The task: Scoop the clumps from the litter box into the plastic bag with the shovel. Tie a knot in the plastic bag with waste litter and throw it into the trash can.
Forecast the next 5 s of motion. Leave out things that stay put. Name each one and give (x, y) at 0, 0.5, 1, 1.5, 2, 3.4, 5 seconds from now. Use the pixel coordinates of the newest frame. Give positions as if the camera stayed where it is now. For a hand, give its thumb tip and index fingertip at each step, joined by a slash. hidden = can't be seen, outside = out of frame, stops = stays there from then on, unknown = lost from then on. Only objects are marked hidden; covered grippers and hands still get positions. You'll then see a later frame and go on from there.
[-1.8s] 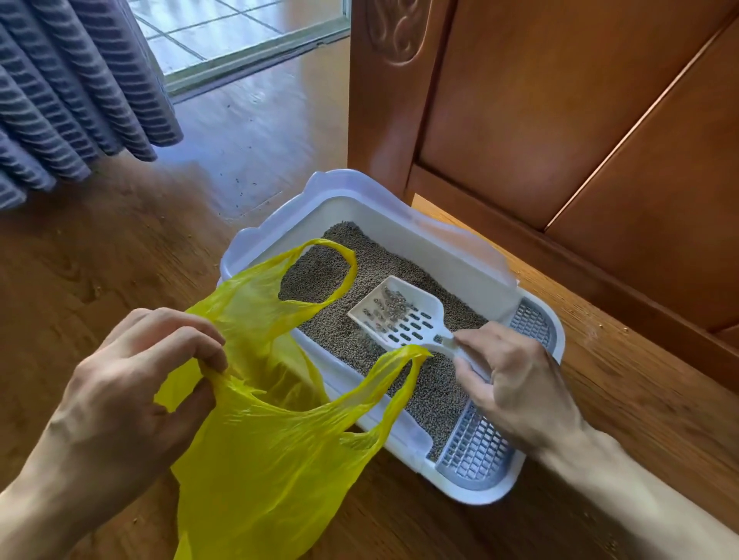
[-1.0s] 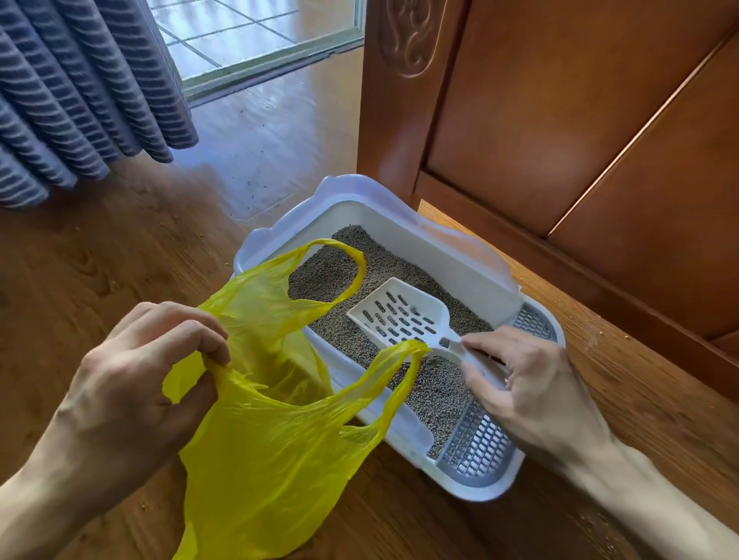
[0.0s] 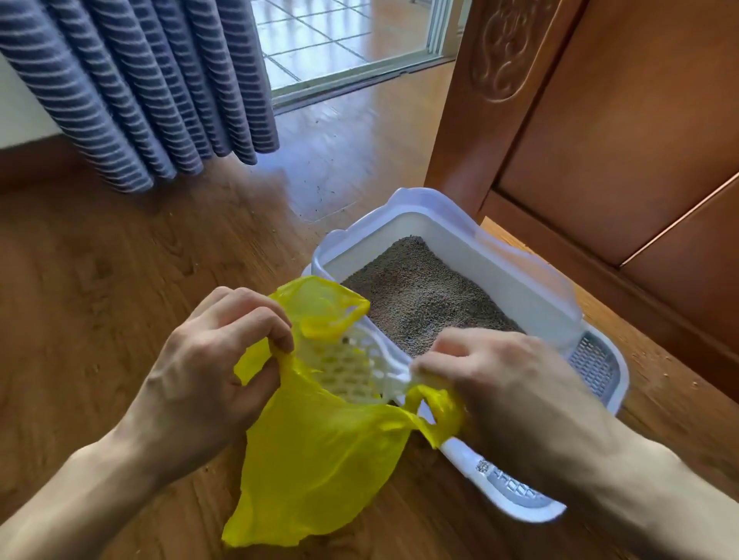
yellow plastic bag: (323, 433) (337, 410) (345, 411) (343, 401) (341, 397) (349, 417) hidden
white slotted litter scoop: (364, 367) (464, 318) (483, 354) (482, 359) (498, 363) stops
left hand: (282, 356)/(288, 351) (291, 350)/(292, 348) (299, 352)/(301, 351) (300, 352)/(302, 347) (300, 340)/(308, 321) (281, 324)/(313, 310) unknown
right hand: (446, 410)/(439, 395) (521, 351)/(526, 351) (527, 384)/(527, 377) (520, 387)/(524, 368) (504, 356)/(507, 329) (489, 343)/(496, 324) unknown

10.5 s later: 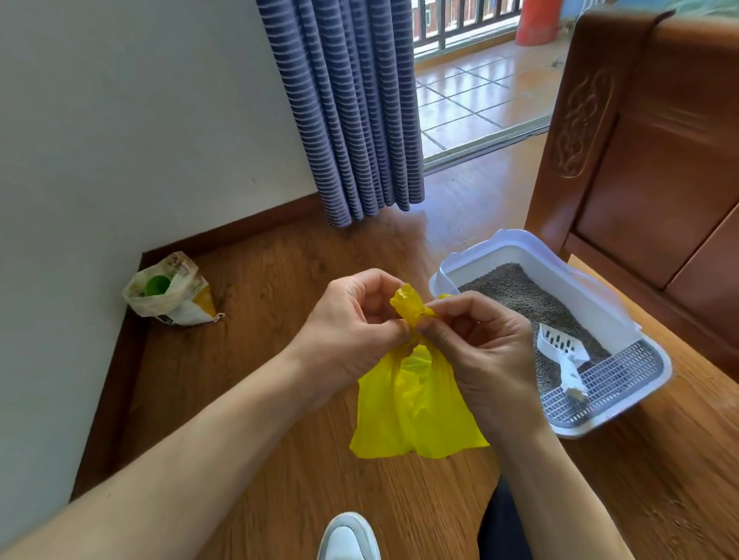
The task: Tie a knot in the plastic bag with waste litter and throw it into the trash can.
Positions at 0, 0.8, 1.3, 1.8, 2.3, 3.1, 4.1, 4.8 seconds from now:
yellow plastic bag: (413, 402) (417, 390) (379, 380) (391, 406) (400, 407) (404, 392) (434, 372) (414, 357)
left hand: (422, 335)/(416, 309) (408, 313)/(401, 320) (381, 300)/(373, 304) (422, 324)/(405, 325) (436, 332)/(418, 332) (417, 348)/(396, 345) (352, 323)/(342, 342) (312, 284)/(307, 298)
right hand: (417, 323)/(425, 320) (433, 315)/(448, 311) (416, 333)/(423, 296) (401, 360)/(429, 369) (431, 338)/(429, 353) (442, 322)/(441, 336) (491, 322)/(486, 333) (501, 304)/(503, 305)

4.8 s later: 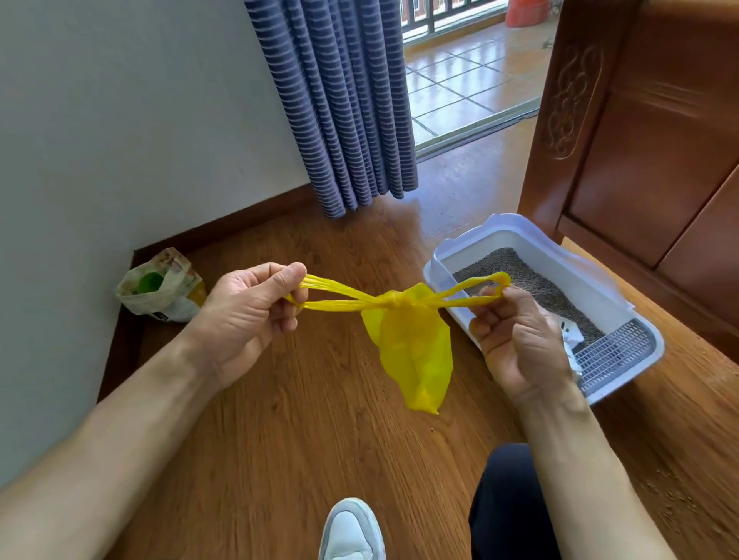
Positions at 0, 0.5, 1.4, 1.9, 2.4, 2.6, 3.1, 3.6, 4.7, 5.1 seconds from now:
yellow plastic bag: (410, 341) (417, 390) (399, 368) (418, 381) (411, 428) (413, 417) (426, 432) (440, 423) (409, 401) (377, 421)
left hand: (305, 270)/(301, 285) (322, 309)/(323, 335) (297, 245)/(297, 271) (360, 300)/(368, 255) (393, 326)/(397, 291) (402, 313)/(391, 286) (395, 344)/(411, 352) (428, 368)/(431, 367) (394, 286)/(409, 329) (391, 296)/(392, 318)
right hand: (496, 286)/(497, 286) (482, 302)/(491, 293) (479, 292)/(502, 251) (439, 298)/(447, 266) (429, 320)/(422, 321) (430, 303)/(397, 327) (393, 320)/(374, 305) (421, 308)/(410, 325) (424, 317)/(406, 324) (408, 354)/(391, 329)

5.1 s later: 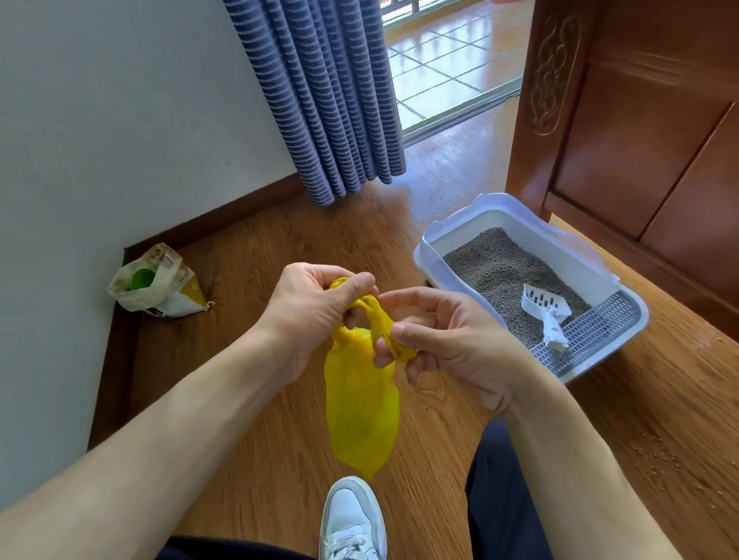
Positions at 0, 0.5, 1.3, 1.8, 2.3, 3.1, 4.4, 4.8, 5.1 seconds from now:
yellow plastic bag: (363, 395) (367, 395) (404, 379) (408, 372) (419, 362) (397, 370) (408, 354) (402, 338) (411, 343)
left hand: (372, 275)/(374, 297) (394, 285)/(391, 302) (419, 333)/(396, 312) (417, 336)/(400, 326) (412, 343)/(399, 335) (376, 321)/(363, 317) (337, 253)/(345, 265) (340, 234)/(345, 250) (380, 285)/(376, 250)
right hand: (389, 330)/(373, 307) (377, 348)/(367, 352) (418, 307)/(424, 322) (411, 295)/(418, 318) (426, 305)/(410, 302) (411, 325)/(411, 333) (469, 262)/(454, 282) (436, 278)/(433, 262) (428, 287)/(445, 267)

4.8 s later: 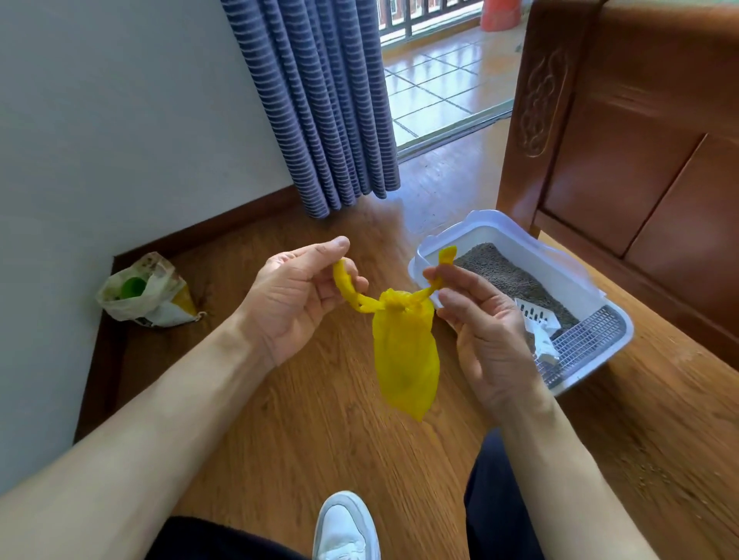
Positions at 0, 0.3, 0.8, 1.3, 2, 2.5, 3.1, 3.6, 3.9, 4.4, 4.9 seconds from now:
yellow plastic bag: (405, 349) (413, 354) (405, 369) (392, 375) (407, 406) (401, 416) (412, 387) (423, 406) (435, 403) (434, 403) (434, 413)
left hand: (347, 246)/(351, 262) (383, 296)/(379, 262) (378, 283)/(370, 254) (369, 292)/(367, 292) (408, 329)/(395, 354) (427, 316)/(404, 351) (388, 304)/(394, 305) (414, 327)/(418, 323) (414, 325)/(415, 328) (432, 330)/(429, 330) (423, 332)/(417, 332)
right hand: (438, 291)/(435, 276) (429, 299)/(445, 280) (430, 298)/(433, 284) (413, 306)/(417, 304) (395, 330)/(394, 326) (395, 335)/(408, 335) (429, 317)/(420, 310) (408, 346)/(416, 348) (410, 342)/(438, 354) (433, 337)/(444, 335) (427, 339)/(419, 330)

